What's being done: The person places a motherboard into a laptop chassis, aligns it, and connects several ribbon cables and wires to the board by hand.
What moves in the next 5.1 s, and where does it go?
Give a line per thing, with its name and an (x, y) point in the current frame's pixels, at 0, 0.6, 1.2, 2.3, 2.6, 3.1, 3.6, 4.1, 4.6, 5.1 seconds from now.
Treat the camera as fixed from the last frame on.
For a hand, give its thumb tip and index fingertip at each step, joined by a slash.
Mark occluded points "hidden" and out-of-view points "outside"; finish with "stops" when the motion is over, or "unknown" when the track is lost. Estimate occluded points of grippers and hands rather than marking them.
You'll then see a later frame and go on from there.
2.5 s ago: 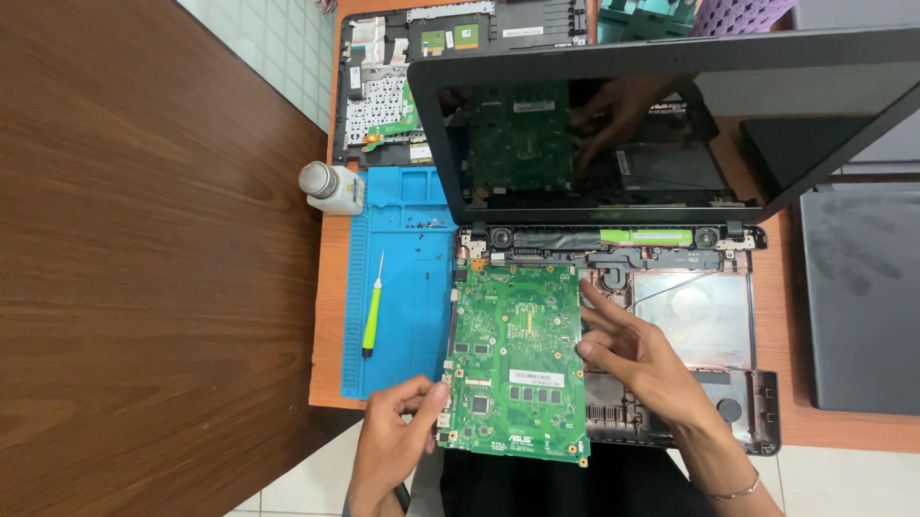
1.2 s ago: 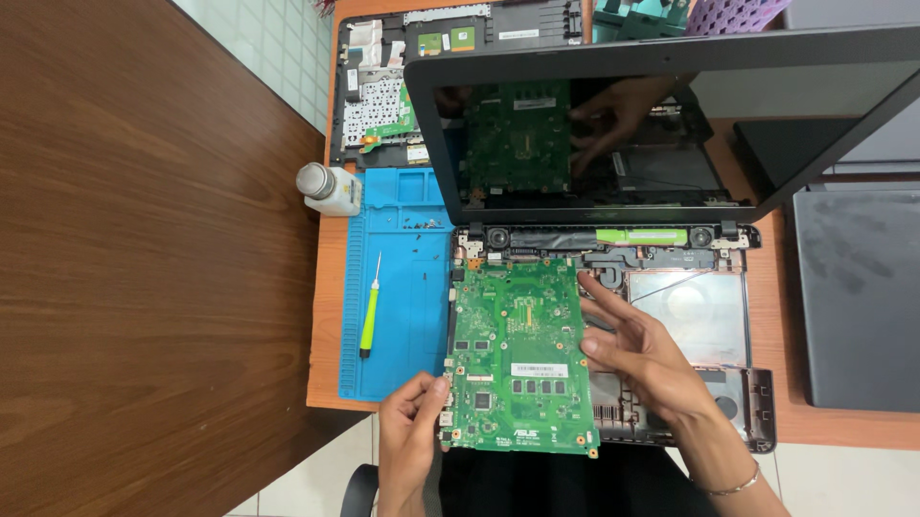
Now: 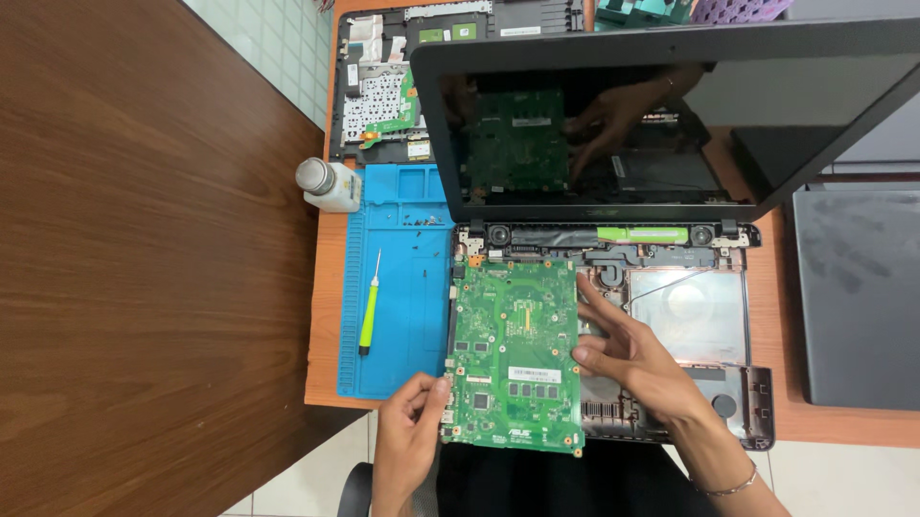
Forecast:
left hand: (444, 383)/(453, 398) (443, 380)/(456, 398) (447, 381)/(459, 396) (444, 381)/(451, 393) (436, 375)/(447, 390) (441, 373)/(447, 388) (442, 376)/(444, 398) (441, 371)/(443, 392) (441, 372)/(442, 391) (464, 347)/(445, 346)
right hand: (572, 353)/(581, 278) (575, 341)/(580, 274) (574, 339)/(580, 273) (573, 338)/(581, 273) (569, 344)/(579, 276) (565, 343)/(575, 273) (564, 336)/(573, 267) stops

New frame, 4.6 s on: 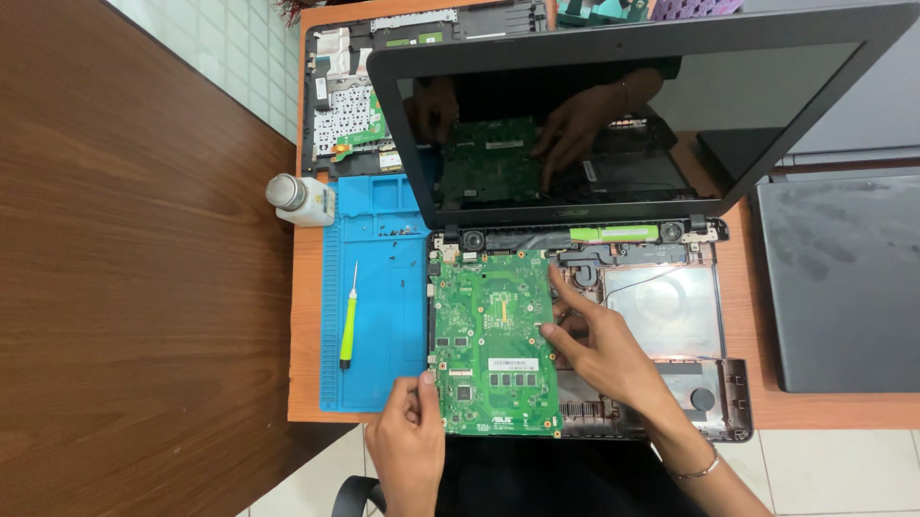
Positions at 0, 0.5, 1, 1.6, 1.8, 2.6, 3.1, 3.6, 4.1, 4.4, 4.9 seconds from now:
left hand: (427, 379)/(429, 398) (446, 353)/(428, 353) (515, 288)/(501, 249) (517, 286)/(499, 248) (518, 289)/(501, 246) (525, 294)/(507, 251) (446, 319)/(429, 299) (435, 323)/(423, 301) (433, 320)/(423, 303) (430, 333)/(426, 312) (439, 347)/(420, 324)

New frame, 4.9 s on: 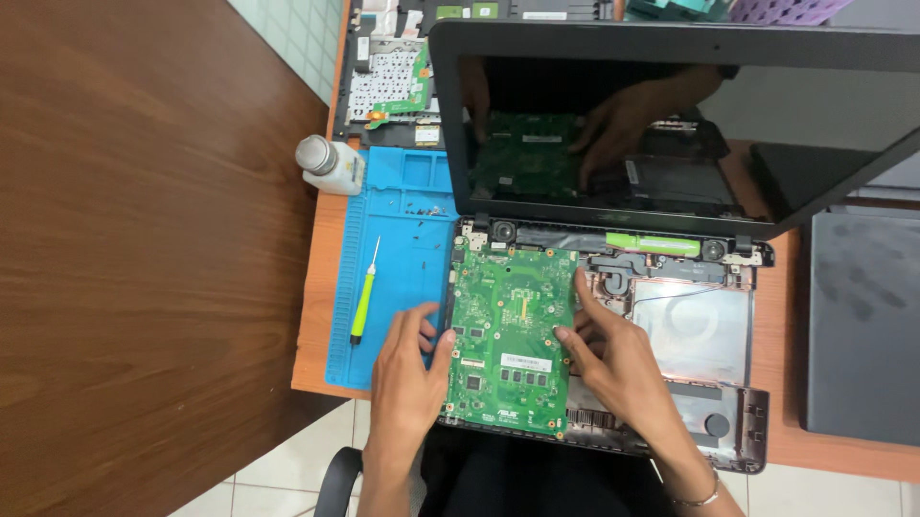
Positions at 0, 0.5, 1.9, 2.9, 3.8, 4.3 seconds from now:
left hand: (450, 338)/(433, 311) (536, 296)/(530, 253) (566, 376)/(572, 286) (564, 364)/(590, 312) (563, 366)/(582, 307) (565, 366)/(576, 306)
right hand: (557, 337)/(575, 271) (555, 337)/(574, 272) (580, 327)/(575, 280) (593, 281)/(594, 264) (588, 283)/(593, 265) (586, 273)/(593, 258)

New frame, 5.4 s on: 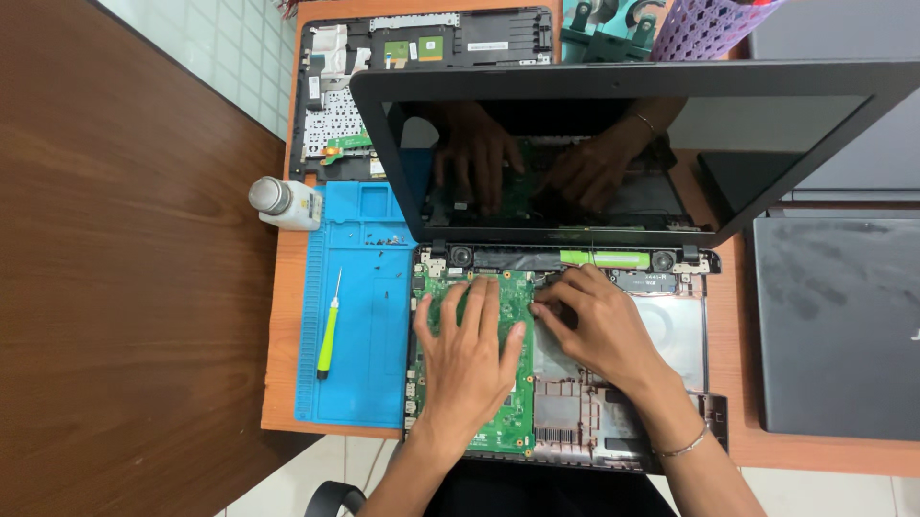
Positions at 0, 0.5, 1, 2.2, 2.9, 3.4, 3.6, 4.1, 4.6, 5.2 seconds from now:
left hand: (523, 326)/(493, 282) (520, 328)/(491, 282) (518, 326)/(495, 284) (464, 325)/(437, 285) (428, 327)/(419, 291) (403, 356)/(424, 322) (405, 359)/(423, 321) (429, 386)/(402, 330) (445, 419)/(412, 345) (486, 430)/(466, 340)
right hand: (537, 311)/(541, 301) (540, 308)/(544, 297) (540, 309)/(542, 294) (538, 305)/(546, 291) (536, 311)/(541, 295) (536, 328)/(537, 293) (535, 328)/(538, 293) (539, 333)/(540, 298) (537, 337)/(539, 301) (540, 294)/(541, 281)

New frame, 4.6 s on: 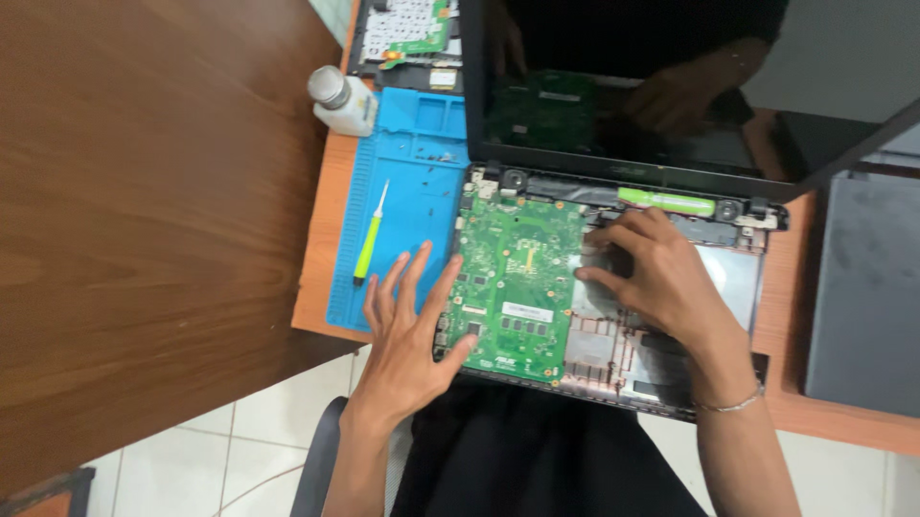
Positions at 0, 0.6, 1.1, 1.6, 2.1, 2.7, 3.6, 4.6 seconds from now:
left hand: (476, 343)/(457, 261) (517, 360)/(513, 265) (521, 309)/(530, 262) (518, 300)/(529, 259) stops
right hand: (585, 277)/(594, 240) (598, 232)/(602, 218) (593, 225)/(601, 220) stops

